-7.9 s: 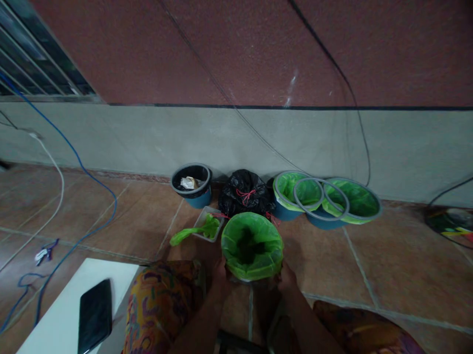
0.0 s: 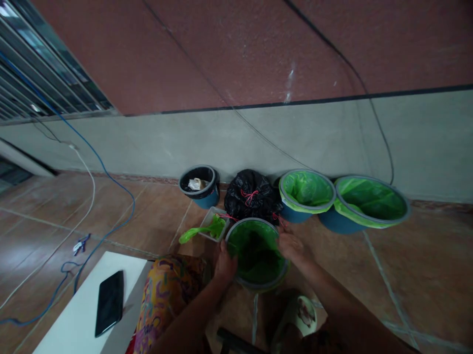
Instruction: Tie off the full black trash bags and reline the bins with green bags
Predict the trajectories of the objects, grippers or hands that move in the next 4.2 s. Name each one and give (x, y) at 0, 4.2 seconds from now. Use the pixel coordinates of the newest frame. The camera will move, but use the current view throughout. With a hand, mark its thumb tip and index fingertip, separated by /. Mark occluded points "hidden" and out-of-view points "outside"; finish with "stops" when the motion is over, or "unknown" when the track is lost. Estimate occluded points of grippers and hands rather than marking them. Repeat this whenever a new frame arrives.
left hand: (234, 257)/(226, 240) (192, 201)/(195, 206)
right hand: (277, 241)/(277, 236) (221, 209)/(221, 213)

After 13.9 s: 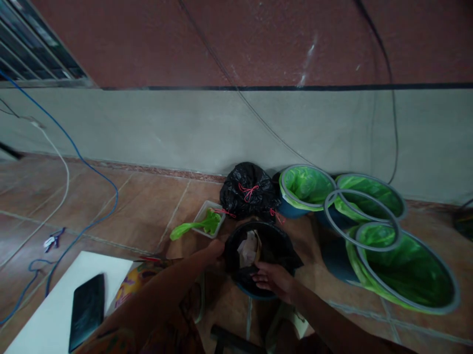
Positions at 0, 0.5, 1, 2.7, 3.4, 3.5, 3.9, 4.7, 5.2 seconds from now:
black trash bag with red drawstring: (259, 255) (259, 257) (258, 253) (261, 257) (262, 261) (262, 259) (262, 260) (262, 266) (263, 261)
right hand: (254, 265)/(255, 273) (274, 251)/(275, 258) (286, 257)/(289, 269) (281, 257)/(283, 269) (293, 218)/(288, 224) (295, 216)/(289, 222) (291, 218)/(283, 216) (275, 234)/(263, 213) (273, 243)/(267, 229)

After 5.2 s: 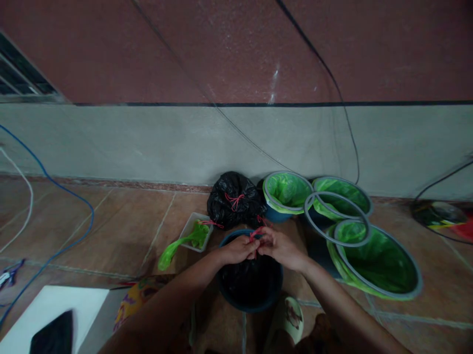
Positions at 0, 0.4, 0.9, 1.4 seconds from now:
left hand: (261, 242)/(256, 259) (259, 237)/(263, 248) (256, 253)/(257, 253) (256, 249)/(257, 249)
right hand: (258, 252)/(252, 238) (274, 245)/(273, 235) (264, 266)/(260, 255) (248, 251)/(248, 249)

